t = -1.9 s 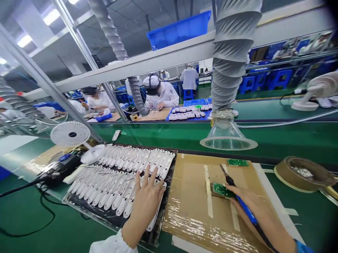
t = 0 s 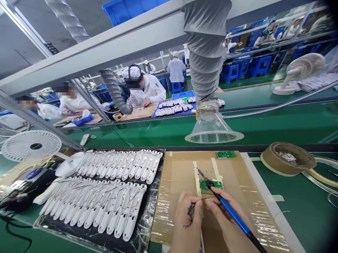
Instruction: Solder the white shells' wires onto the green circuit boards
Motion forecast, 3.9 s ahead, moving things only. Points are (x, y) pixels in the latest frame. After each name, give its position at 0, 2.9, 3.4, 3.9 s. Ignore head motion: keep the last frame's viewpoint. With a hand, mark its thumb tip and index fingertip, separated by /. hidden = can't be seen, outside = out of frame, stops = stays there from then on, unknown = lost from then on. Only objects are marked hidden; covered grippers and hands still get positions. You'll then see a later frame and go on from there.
blue soldering iron: (226, 205) hidden hidden (245, 203)
white shell with wires: (196, 228) (184, 211) stops
left hand: (199, 199)/(204, 209) (194, 179)/(195, 185) stops

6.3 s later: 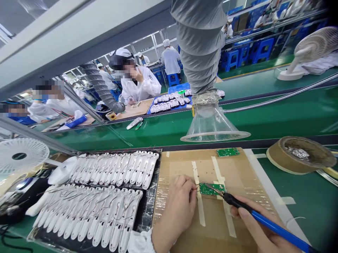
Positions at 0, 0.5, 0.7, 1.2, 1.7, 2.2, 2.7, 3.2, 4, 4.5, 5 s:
blue soldering iron: (256, 215) (254, 215) (254, 214) (255, 208) (254, 202) (251, 200) (250, 200) (250, 201) (254, 202) stops
right hand: (240, 207)/(233, 198) (238, 208)/(231, 200) (239, 207)/(233, 199) (238, 202)/(234, 194) (235, 196)/(232, 192) (234, 193)/(231, 192) (232, 194)/(230, 191) (231, 195)/(229, 193) (235, 195)/(232, 192) (235, 193)/(232, 191) (237, 193)/(233, 191)

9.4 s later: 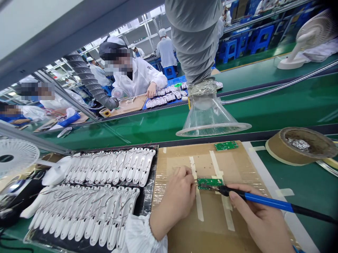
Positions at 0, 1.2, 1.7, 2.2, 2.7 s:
blue soldering iron: (249, 197) (256, 198) (260, 200) (263, 204) (243, 225)
white shell with wires: hidden hidden hidden (177, 204) (192, 219)
left hand: (192, 184)/(194, 191) (191, 184)/(194, 191) (191, 183)/(195, 190) (167, 210)/(177, 200) (185, 215)/(180, 185)
right hand: (231, 190)/(228, 187) (236, 190)/(233, 188) (239, 191)/(236, 187) (241, 196)/(237, 189) (224, 220)/(219, 207)

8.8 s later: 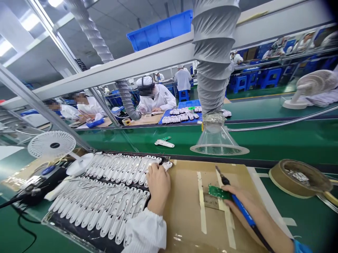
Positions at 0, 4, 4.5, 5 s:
white shell with wires: (164, 167) hidden hidden (204, 207)

